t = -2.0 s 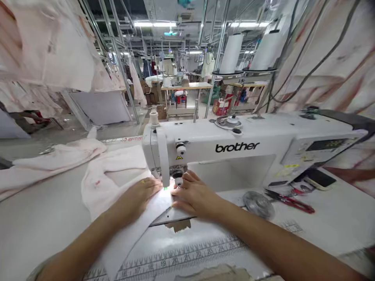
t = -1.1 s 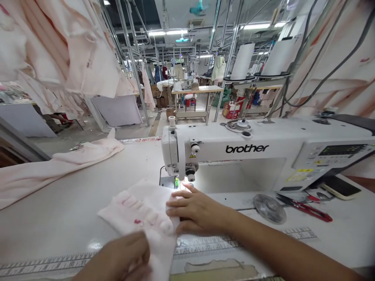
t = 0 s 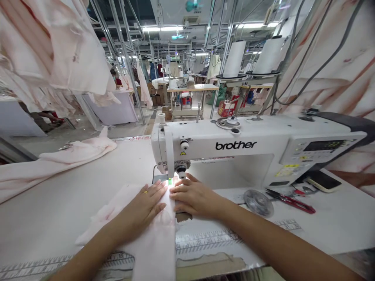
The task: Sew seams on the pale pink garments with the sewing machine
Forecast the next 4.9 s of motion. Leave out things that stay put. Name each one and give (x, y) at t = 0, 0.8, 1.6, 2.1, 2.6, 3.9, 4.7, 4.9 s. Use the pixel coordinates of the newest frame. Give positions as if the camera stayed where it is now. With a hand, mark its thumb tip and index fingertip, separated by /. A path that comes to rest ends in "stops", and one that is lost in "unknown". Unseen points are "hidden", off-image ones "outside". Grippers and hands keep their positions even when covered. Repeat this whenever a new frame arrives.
small ruffled pale pink fabric piece: (146, 230) (137, 228) (132, 240) (132, 240) (132, 240) hidden hidden hidden
large pale pink floral garment panel: hidden outside hidden hidden (2, 275) (102, 237) (127, 213) (127, 206)
right hand: (173, 209)/(171, 202) (173, 208)/(165, 198) (175, 207)/(167, 199) (168, 224)/(156, 213) (114, 239)/(122, 225) (163, 247)/(161, 197) (172, 206)/(172, 205) (172, 212)/(175, 212)

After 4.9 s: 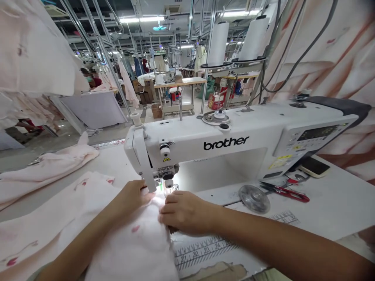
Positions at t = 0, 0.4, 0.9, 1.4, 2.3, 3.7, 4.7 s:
large pale pink floral garment panel: (108, 226) (95, 221) (92, 221) (93, 222) (94, 223) (90, 227) (96, 225)
left hand: (151, 194)/(145, 197) (153, 199)/(147, 209) (152, 200)/(146, 208) (151, 200)/(150, 203) (152, 199)/(150, 202) unknown
right hand: (163, 223)/(167, 223) (161, 240)/(164, 238) (162, 230)/(157, 225) (162, 231)/(160, 215) (163, 232)/(160, 213) (166, 242)/(176, 223) (161, 265)/(173, 264)

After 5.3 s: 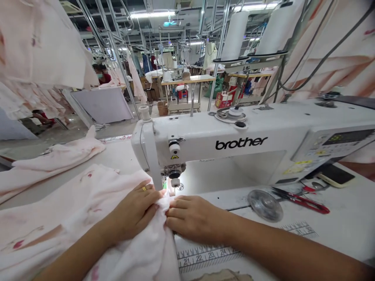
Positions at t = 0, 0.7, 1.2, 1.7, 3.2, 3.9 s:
large pale pink floral garment panel: (88, 219) (100, 215) (93, 217) (98, 214) (107, 212) (99, 215)
left hand: (155, 205)/(165, 201) (143, 201)/(145, 201) (149, 201)/(156, 200) (155, 205)/(149, 218) unknown
right hand: (169, 224)/(172, 225) (169, 271)/(180, 249) (168, 221)/(159, 209) (178, 235)/(171, 229) (176, 225)/(178, 227) (176, 210)/(169, 203)

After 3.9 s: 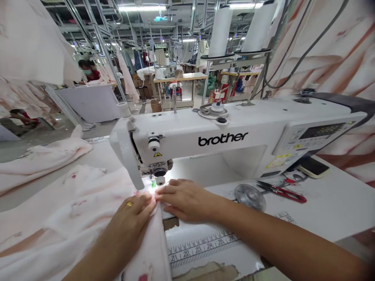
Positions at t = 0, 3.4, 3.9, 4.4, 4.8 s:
large pale pink floral garment panel: (79, 219) outside (45, 263) (52, 246) (73, 226)
right hand: (163, 208)/(156, 202) outside outside outside outside

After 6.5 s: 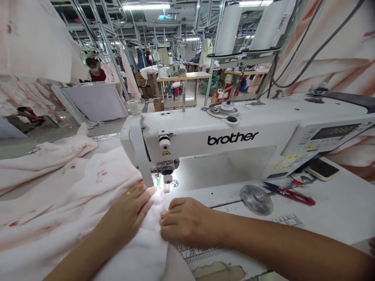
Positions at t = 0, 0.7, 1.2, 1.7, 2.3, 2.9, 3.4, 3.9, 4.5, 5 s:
small ruffled pale pink fabric piece: hidden (177, 265) (172, 260) (160, 249) (137, 253) (151, 251) (153, 252) (154, 251) (157, 252) (145, 233)
large pale pink floral garment panel: (85, 211) (82, 208) (79, 207) (83, 200) (69, 211) (78, 210) (83, 208) (78, 208) (79, 209) (74, 205)
left hand: (149, 201)/(157, 191) (135, 197)/(123, 210) (136, 195)/(154, 189) (143, 189)/(145, 199) (144, 198)/(138, 210) (161, 200)/(150, 197) (159, 200)/(154, 203) (150, 205)/(155, 202) (154, 215)/(164, 207) (149, 198)/(160, 194)
right hand: (163, 228)/(173, 234) (163, 217)/(169, 222) (161, 216)/(169, 222) (161, 201)/(161, 203) (160, 198)/(160, 198) (172, 207)/(164, 207) (172, 206)/(168, 208) (171, 207)/(165, 208) (172, 205)/(169, 208) (166, 201)/(162, 196)

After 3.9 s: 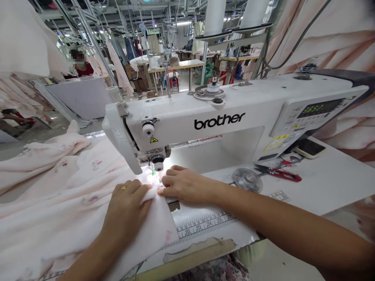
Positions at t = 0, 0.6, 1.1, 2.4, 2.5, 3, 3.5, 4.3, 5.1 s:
small ruffled pale pink fabric piece: (152, 234) (155, 235) (143, 220) hidden hidden hidden hidden hidden hidden
large pale pink floral garment panel: (73, 201) (73, 202) (70, 200) (79, 189) (77, 189) (76, 194) (81, 191) (72, 186) (74, 187)
left hand: (147, 194)/(151, 191) (150, 203)/(160, 195) (145, 188)/(156, 183) (126, 213)/(143, 198) (119, 212)/(136, 201) (139, 211)/(153, 195) (140, 213)/(159, 198) (142, 193)/(156, 181) (152, 198)/(155, 203)
right hand: (167, 194)/(161, 195) (168, 192)/(165, 195) (162, 190)/(157, 185) (169, 227)/(166, 222) (169, 227)/(167, 222) (170, 228)/(165, 224) (171, 231)/(170, 226) (166, 218)/(162, 210) (168, 217)/(170, 215)

